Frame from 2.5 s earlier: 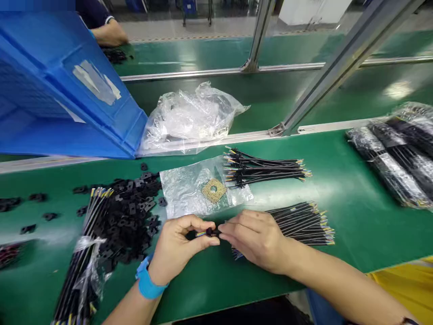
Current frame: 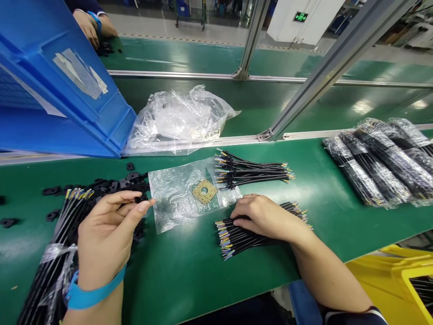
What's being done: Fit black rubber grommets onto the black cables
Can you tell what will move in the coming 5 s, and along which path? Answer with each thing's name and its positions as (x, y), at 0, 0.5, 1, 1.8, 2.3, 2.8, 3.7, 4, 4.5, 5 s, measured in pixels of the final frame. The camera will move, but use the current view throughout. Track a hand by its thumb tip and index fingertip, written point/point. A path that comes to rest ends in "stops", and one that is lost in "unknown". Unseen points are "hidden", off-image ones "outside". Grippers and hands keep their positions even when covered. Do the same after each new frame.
black cable: hidden hidden (245, 198) (241, 210) (231, 214) (231, 217) (225, 228) (225, 230) (227, 236) (227, 236)
black rubber grommet: (141, 199) (142, 198) (155, 201) (177, 206) (184, 214) (188, 218) (200, 231) (204, 233) (207, 238) (207, 237)
right hand: (236, 221)/(234, 223) (239, 229)/(237, 231) (228, 197)/(219, 197) (229, 204)/(214, 198) (227, 217)/(209, 209) (229, 222)/(210, 216) (219, 229)/(213, 226) (215, 232)/(214, 234) (211, 239)/(211, 241) (211, 238)/(210, 236)

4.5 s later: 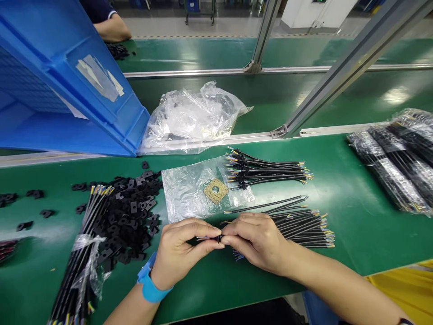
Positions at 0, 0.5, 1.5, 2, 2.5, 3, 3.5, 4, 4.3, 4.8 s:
black cable: (239, 237) (240, 238) (273, 165) hidden hidden hidden hidden hidden hidden hidden
black rubber grommet: (219, 238) (219, 238) (250, 161) hidden hidden hidden hidden hidden hidden hidden
black cable: (265, 204) (265, 204) (265, 204) (265, 206) (257, 201) (255, 208) (244, 219) (245, 218) (246, 220) (246, 230)
black rubber grommet: hidden hidden hidden hidden (149, 196) (171, 200) (195, 212) (201, 217) (201, 215) (211, 226)
left hand: (222, 240)/(222, 235) (204, 242)/(201, 220) (149, 199)/(149, 197) (146, 195)/(145, 189) (149, 198)/(148, 191) (170, 203)/(168, 193) (195, 213)/(194, 206) (201, 219)/(199, 211) (203, 219)/(199, 211) (214, 231)/(212, 223)
right hand: (224, 240)/(223, 241) (223, 239)/(222, 236) (264, 170)/(252, 162) (247, 210)/(248, 211) (238, 199)/(231, 201) (241, 202)/(227, 196) (241, 220)/(219, 211) (246, 223)/(222, 214) (243, 230)/(225, 221) (237, 236)/(226, 228)

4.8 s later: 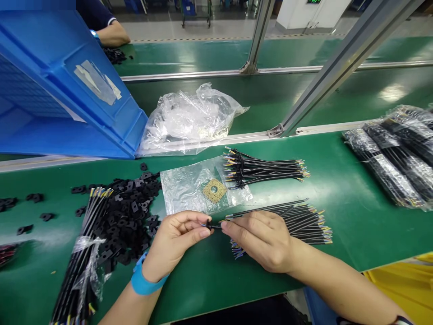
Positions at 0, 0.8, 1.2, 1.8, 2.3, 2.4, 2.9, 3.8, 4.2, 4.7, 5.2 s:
black cable: (242, 227) (237, 235) (261, 214) (268, 169) hidden hidden hidden hidden hidden hidden hidden
black rubber grommet: (209, 225) (219, 238) (238, 211) (245, 166) hidden hidden hidden hidden hidden hidden hidden
black cable: hidden hidden hidden hidden hidden hidden hidden (263, 216) (255, 207) (258, 207) (248, 216)
black rubber grommet: hidden hidden hidden hidden hidden hidden (154, 208) (168, 204) (171, 204) (180, 206) (193, 210)
left hand: (212, 230)/(210, 222) (222, 238)/(222, 235) (128, 206)/(124, 190) (156, 221)/(157, 220) (150, 207)/(152, 200) (151, 206)/(151, 200) (159, 211)/(155, 201) (166, 210)/(165, 196) (172, 211)/(170, 196) (182, 215)/(180, 199) (193, 213)/(197, 202)
right hand: (235, 233)/(224, 226) (222, 238)/(223, 242) (242, 211)/(239, 209) (260, 171)/(246, 167) (253, 184)/(250, 183) (249, 200)/(248, 199) (249, 212)/(248, 214) (251, 213)/(248, 214) (236, 205)/(231, 205) (237, 201)/(228, 198) (235, 216)/(220, 209)

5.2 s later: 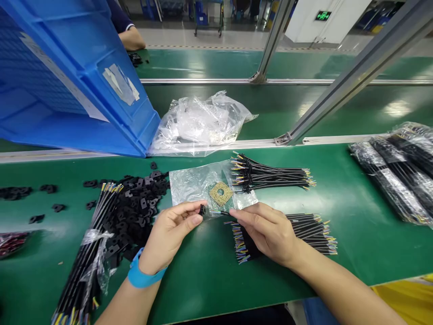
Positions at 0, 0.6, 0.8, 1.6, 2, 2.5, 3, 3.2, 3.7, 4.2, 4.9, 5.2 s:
black cable: (257, 219) (252, 224) (245, 227) (245, 245) (256, 224) (274, 174) hidden hidden hidden hidden hidden hidden
black rubber grommet: (202, 210) (208, 217) (216, 225) (225, 245) (233, 223) (254, 169) hidden hidden hidden hidden hidden hidden
black rubber grommet: (181, 208) (181, 208) (181, 208) (181, 208) (181, 208) (183, 207) (178, 200) (180, 200) (181, 201) (191, 205) (202, 213) (203, 211)
black cable: hidden hidden hidden hidden hidden hidden (266, 220) (266, 221) (261, 205) (262, 210) (249, 218) (247, 223)
left hand: (203, 213)/(205, 202) (215, 221)/(214, 211) (224, 231)/(223, 219) (230, 249)/(237, 234) (188, 223)/(188, 200) (183, 211)/(184, 206) (180, 203)/(181, 197) (181, 204)/(182, 198) (183, 206)/(184, 199) (191, 210)/(188, 204) (206, 214)/(202, 210) (207, 213)/(202, 208)
right hand: (244, 219)/(230, 211) (243, 236)/(229, 226) (242, 238)/(230, 229) (229, 244)/(230, 253) (240, 226)/(234, 223) (268, 175)/(257, 169) (251, 219)/(251, 219) (250, 221)/(249, 221) (244, 203)/(237, 201) (246, 202)/(237, 198) (246, 218)/(227, 212) (248, 230)/(226, 218)

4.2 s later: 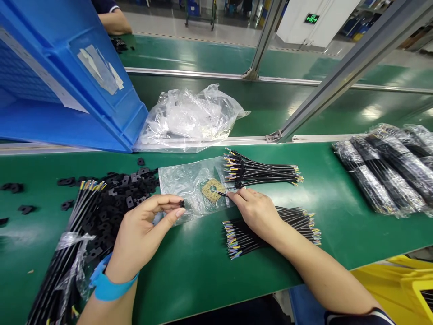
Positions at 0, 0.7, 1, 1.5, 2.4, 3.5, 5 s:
black rubber grommet: (181, 203) (194, 211) (194, 208) (205, 219) (218, 234) (247, 169) hidden
black cable: (253, 206) (241, 215) (238, 219) (238, 222) (237, 233) (265, 172) hidden
left hand: (182, 208)/(178, 202) (197, 212)/(193, 208) (198, 211)/(193, 206) (208, 224)/(207, 216) (221, 234)/(224, 230) (135, 196)/(134, 193) (175, 202)/(179, 200)
right hand: (237, 198)/(229, 194) (238, 214)/(218, 209) (240, 226)/(218, 215) (237, 223)/(221, 218) (223, 234)/(222, 236) (256, 175)/(251, 168) (233, 201)/(226, 205)

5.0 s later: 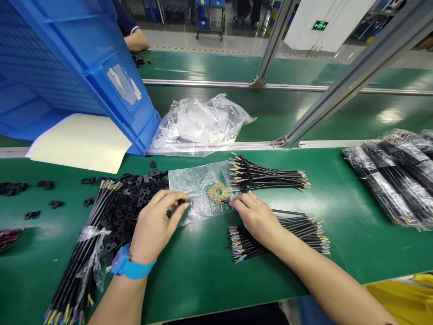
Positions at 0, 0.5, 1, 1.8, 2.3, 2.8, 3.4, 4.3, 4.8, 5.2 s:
black cable: (262, 209) (257, 210) (250, 219) (245, 227) (245, 228) (245, 228) (244, 233) (274, 179) (270, 193) (270, 193)
black rubber grommet: (181, 201) (194, 201) (201, 208) (214, 215) (222, 219) (230, 224) (224, 233) hidden hidden (249, 204)
left hand: (184, 202)/(187, 200) (198, 205)/(192, 200) (206, 210)/(199, 206) (216, 230)/(212, 219) (219, 236)/(226, 222) (227, 246)/(226, 231) (222, 235)/(222, 229) (148, 200)/(136, 187) (141, 203)/(144, 200) (149, 201)/(148, 202)
right hand: (239, 205)/(232, 208) (240, 206)/(228, 200) (240, 215)/(228, 212) (243, 245)/(224, 228) unknown

